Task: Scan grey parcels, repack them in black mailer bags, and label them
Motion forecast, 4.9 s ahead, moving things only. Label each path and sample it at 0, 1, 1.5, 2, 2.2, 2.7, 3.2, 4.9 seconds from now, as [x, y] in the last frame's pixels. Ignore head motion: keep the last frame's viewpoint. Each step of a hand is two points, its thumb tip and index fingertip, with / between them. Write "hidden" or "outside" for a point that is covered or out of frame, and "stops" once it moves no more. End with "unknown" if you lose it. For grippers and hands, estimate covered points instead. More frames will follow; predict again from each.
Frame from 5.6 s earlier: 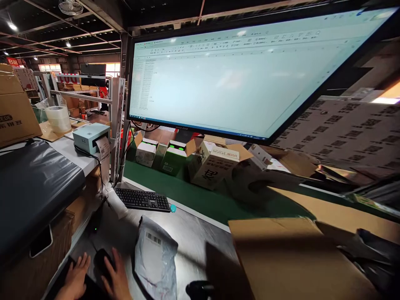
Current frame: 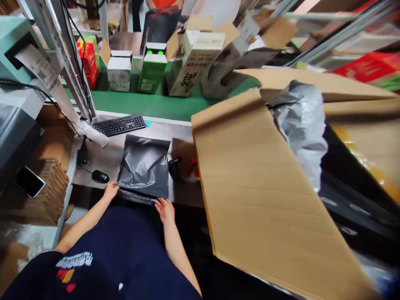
black mailer bag: [144, 167] [146, 171] [144, 176] [144, 176] [144, 176] [146, 177] [145, 176] [146, 169]
right hand: [159, 194]/[161, 199] [151, 198]/[147, 200] unknown

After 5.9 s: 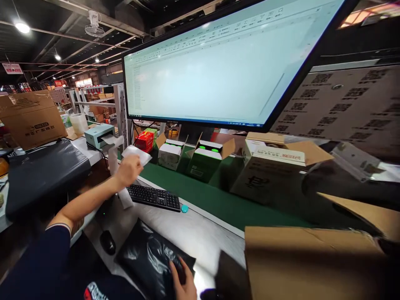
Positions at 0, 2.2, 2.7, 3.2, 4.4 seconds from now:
left hand: [139, 166]/[139, 168] outside unknown

